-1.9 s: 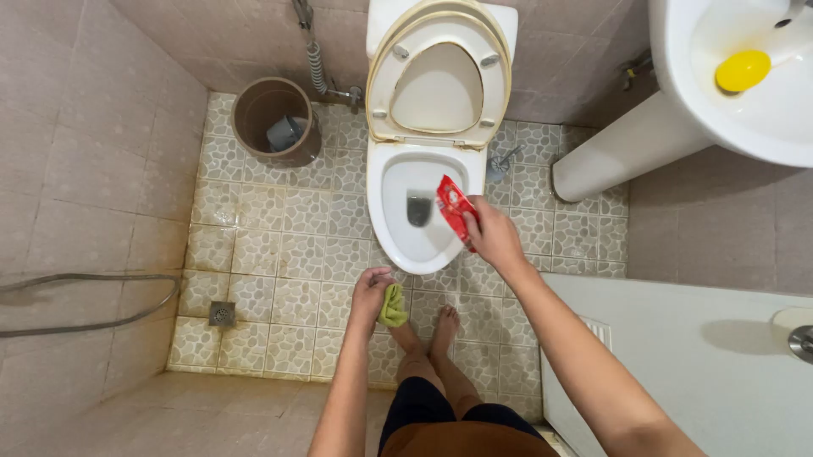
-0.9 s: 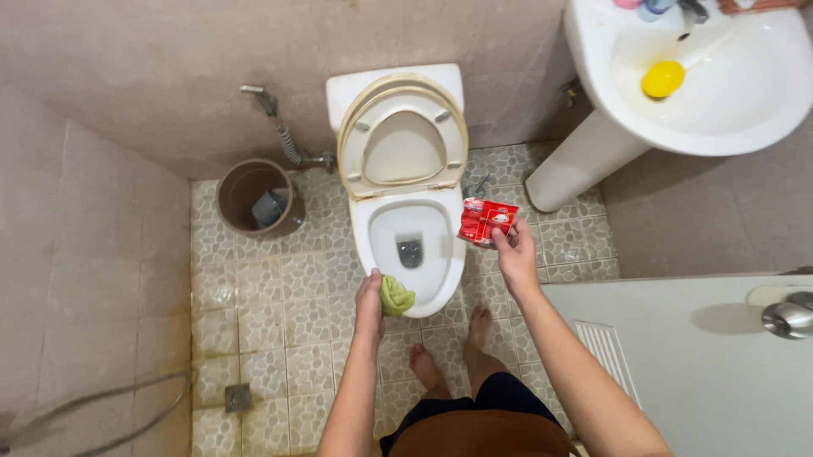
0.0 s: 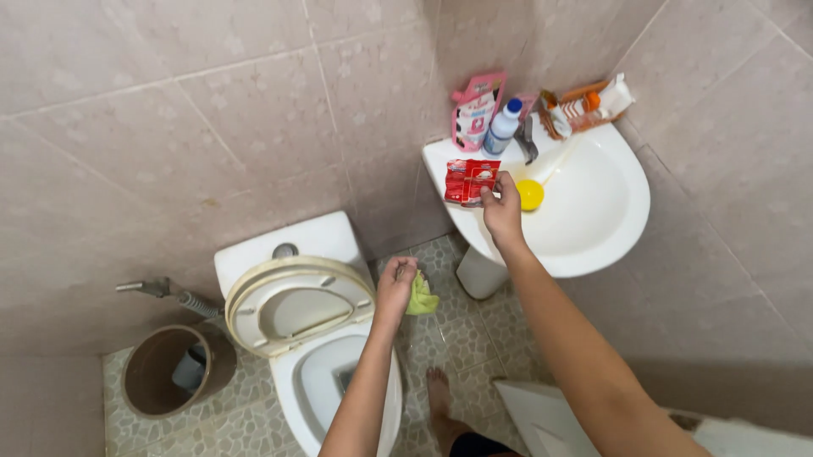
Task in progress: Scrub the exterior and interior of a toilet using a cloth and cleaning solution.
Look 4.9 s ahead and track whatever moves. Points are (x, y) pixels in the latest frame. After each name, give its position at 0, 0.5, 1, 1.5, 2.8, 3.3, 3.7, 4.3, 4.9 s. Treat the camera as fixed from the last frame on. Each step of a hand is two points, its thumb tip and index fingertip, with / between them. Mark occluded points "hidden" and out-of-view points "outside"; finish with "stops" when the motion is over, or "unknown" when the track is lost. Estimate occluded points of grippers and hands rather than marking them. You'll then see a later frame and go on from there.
red sachet: (470, 182) (472, 135) (484, 134) stops
green cloth: (422, 296) (438, 258) (444, 257) (441, 264) hidden outside outside outside outside
white cleaner bottle with blue label: (502, 131) (502, 131) (502, 131) (508, 125) (349, 422) outside outside outside outside
blue bottle cap: (514, 107) (514, 107) (514, 107) (523, 103) (316, 431) outside outside outside outside
left hand: (412, 261)/(416, 262) (430, 228)/(431, 231) (435, 227)/(436, 230) (434, 225)/(431, 232) (328, 431)/(311, 415) outside outside outside outside
right hand: (482, 187)/(483, 180) (474, 154)/(483, 141) (484, 155)/(496, 151) (509, 116)/(524, 108) (350, 442)/(333, 393) outside/(326, 438) outside outside outside

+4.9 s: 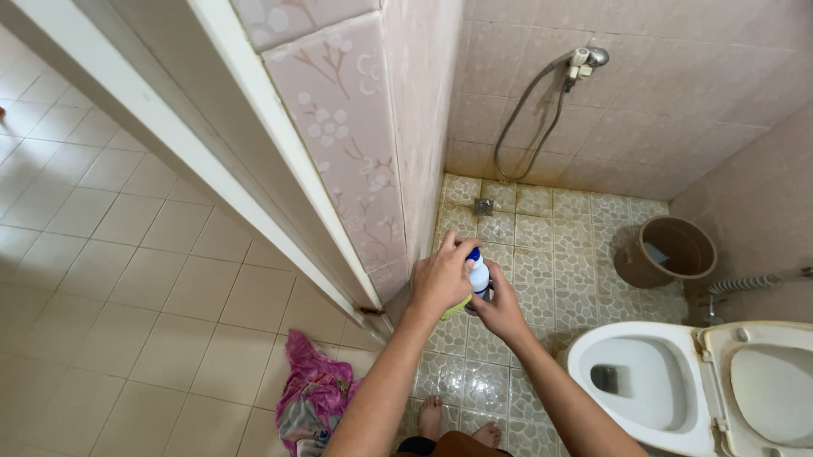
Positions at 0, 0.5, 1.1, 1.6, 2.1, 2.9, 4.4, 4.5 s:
green cloth: (457, 306) (504, 306) (546, 366) (575, 375) (581, 362) (558, 358) (548, 351) (547, 350)
white cleaner bottle with blue label: (479, 278) (533, 294) (595, 402) (613, 455) (614, 436) (566, 398) (574, 388) (577, 396)
blue bottle cap: (473, 254) (519, 262) (577, 342) (595, 354) (597, 346) (572, 344) (560, 336) (560, 336)
left hand: (474, 264)/(477, 243) (533, 261)/(516, 255) (585, 341)/(594, 339) (609, 354)/(614, 358) (613, 344)/(614, 348) (587, 343)/(586, 346) (574, 334)/(574, 339) (573, 334)/(574, 338)
right hand: (466, 292)/(476, 260) (514, 303)/(542, 281) (586, 392)/(619, 400) (605, 446)/outside (608, 430)/(618, 449) (564, 398)/(569, 407) (572, 391)/(578, 397) (579, 389)/(582, 400)

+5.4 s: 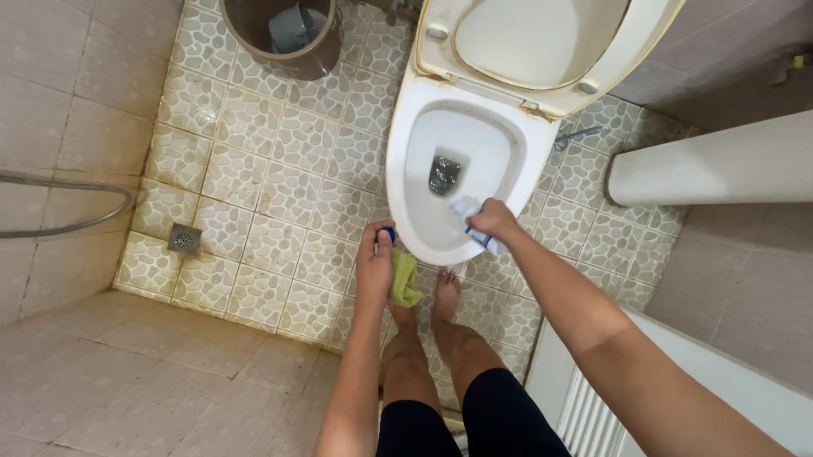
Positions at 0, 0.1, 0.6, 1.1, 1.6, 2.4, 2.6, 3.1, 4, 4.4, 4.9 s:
green cloth: (403, 278) (403, 281) (401, 287) (410, 257) (433, 211) (489, 87) (516, 64) (533, 35) (495, 208) (467, 245) (463, 251)
white cleaner bottle with blue label: (476, 223) (456, 228) (456, 194) (493, 198) (550, 143) outside outside outside (605, 4) (488, 94) (455, 69)
blue bottle cap: (387, 235) (385, 236) (379, 237) (383, 220) (412, 157) (475, 9) outside hidden hidden hidden hidden
cream toilet seat: (540, 28) (540, 28) (540, 28) (540, 28) (540, 28) (540, 28) (540, 28) (533, 4) (501, 119) (482, 142) (479, 142)
left hand: (387, 230)/(391, 225) (386, 233)/(390, 226) (384, 240)/(382, 230) (379, 217)/(382, 209) (407, 154)/(410, 144) (477, 1)/(487, 4) outside outside (484, 149)/(457, 130) (456, 192)/(430, 174) (454, 198)/(427, 179)
right hand: (467, 221)/(481, 221) (455, 239)/(468, 228) (454, 206)/(469, 193) (472, 220)/(505, 185) (526, 159)/(561, 140) outside outside outside (609, 24)/outside (509, 112)/(509, 63) (481, 82)/(479, 53)

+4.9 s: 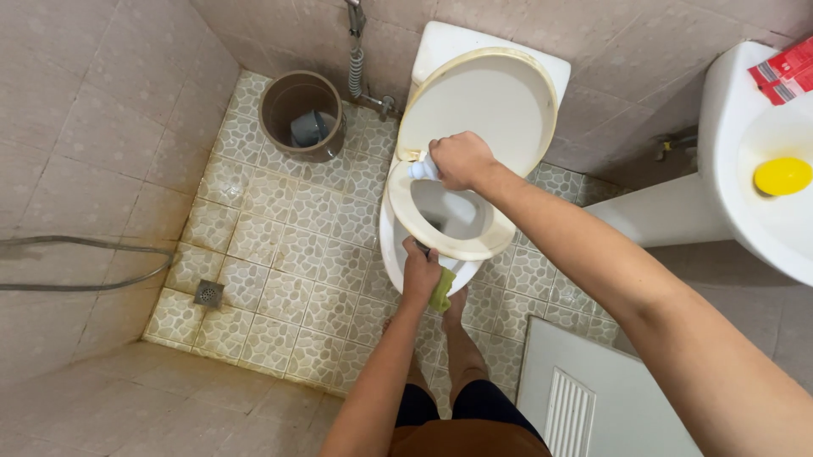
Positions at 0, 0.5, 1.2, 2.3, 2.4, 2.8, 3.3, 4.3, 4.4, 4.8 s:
green cloth: (442, 289) (443, 289) (445, 276) (465, 127) (463, 126) (470, 132) (555, 131) (670, 131) (666, 138) (694, 130)
white cleaner bottle with blue label: (428, 168) (517, 198) (526, 207) (615, 124) (619, 122) (624, 116) (674, 86) (787, 107) outside outside
blue bottle cap: hidden hidden hidden (486, 64) (486, 63) (497, 67) (697, 29) outside outside outside
cream toilet seat: (451, 209) (452, 210) (457, 206) (471, 125) (469, 125) (478, 122) (471, 93) stops
left hand: (434, 250)/(414, 237) (435, 249)/(416, 236) (440, 236)/(419, 224) (460, 83)/(446, 71) (459, 82)/(444, 71) (466, 88)/(451, 77) (592, 92)/(579, 88) (729, 91)/(739, 62) (709, 83)/(702, 80) (700, 88)/(704, 121)
right hand: (445, 175)/(443, 158) (529, 203)/(527, 194) (522, 216)/(524, 201) (553, 155)/(575, 137) (556, 154)/(577, 135) (559, 151)/(582, 131) (578, 143)/(606, 115) (673, 156)/(689, 140) (703, 153)/(732, 139) (811, 121)/outside

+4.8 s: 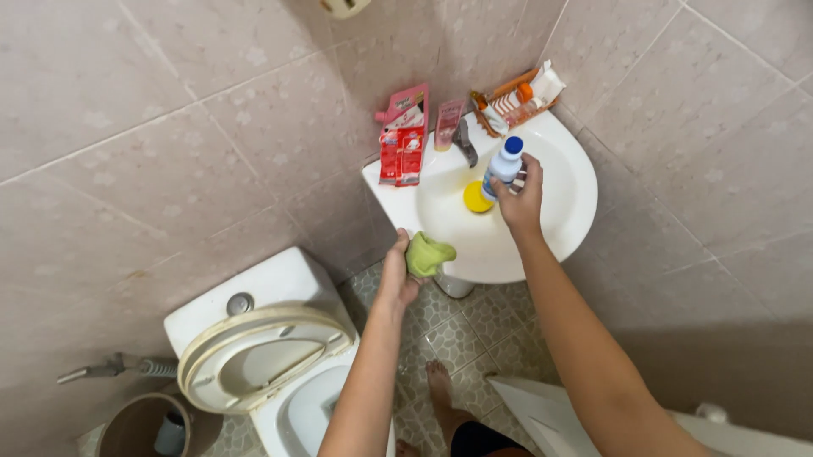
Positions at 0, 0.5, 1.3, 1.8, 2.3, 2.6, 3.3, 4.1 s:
green cloth: (428, 255) (434, 238) (422, 240) (418, 243) (419, 246) (413, 249) (313, 380) outside
white cleaner bottle with blue label: (503, 170) (486, 115) (487, 112) (479, 108) (482, 115) (480, 118) (480, 118) hidden
blue bottle cap: (513, 146) (494, 92) (498, 91) (481, 85) (485, 94) (483, 96) (483, 96) hidden
left hand: (403, 230)/(429, 242) (414, 217)/(429, 221) (400, 220)/(416, 220) (397, 225)/(411, 224) (397, 228)/(413, 226) (389, 231)/(406, 229) (281, 383)/(289, 375) outside
right hand: (492, 181)/(519, 155) (479, 138)/(498, 107) (484, 136)/(508, 112) (480, 137)/(499, 119) (480, 140)/(503, 119) (482, 148)/(512, 128) (311, 354)/(307, 350) outside

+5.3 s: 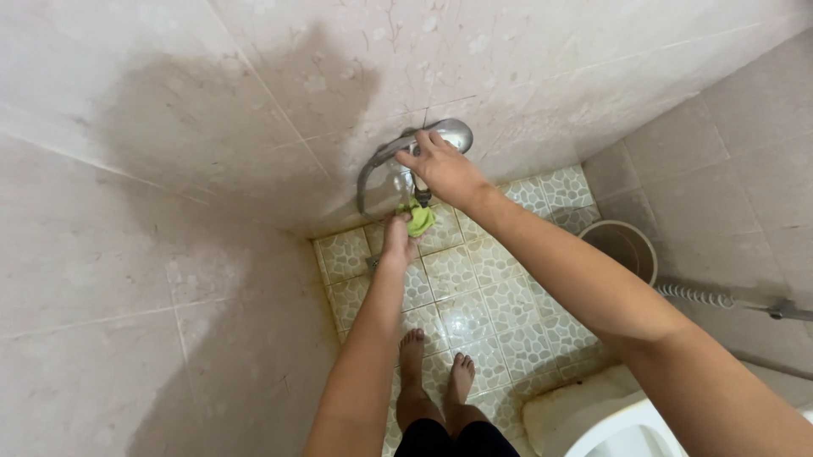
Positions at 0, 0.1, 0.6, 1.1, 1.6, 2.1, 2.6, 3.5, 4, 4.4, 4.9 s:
green cloth: (419, 221) (420, 225) (427, 220) (435, 221) (443, 231) (454, 233) (536, 325) (621, 414) outside outside outside
white tap handle: (417, 150) (411, 153) (406, 151) (439, 152) (431, 145) (452, 143) (522, 183) (522, 183) (522, 183) hidden hidden
left hand: (410, 213)/(418, 205) (409, 217)/(419, 211) (414, 213)/(422, 207) (428, 196)/(430, 199) (443, 213)/(439, 206) (450, 212)/(448, 211) (543, 283)/(541, 302) (594, 376)/(588, 391) (685, 441)/(670, 431) outside outside
right hand: (429, 171)/(403, 152) (425, 174)/(397, 159) (412, 176)/(392, 164) (444, 206)/(437, 201) (421, 169)/(434, 138) (430, 144)/(458, 153) (566, 306)/(540, 297) (633, 410)/(611, 409) outside outside outside

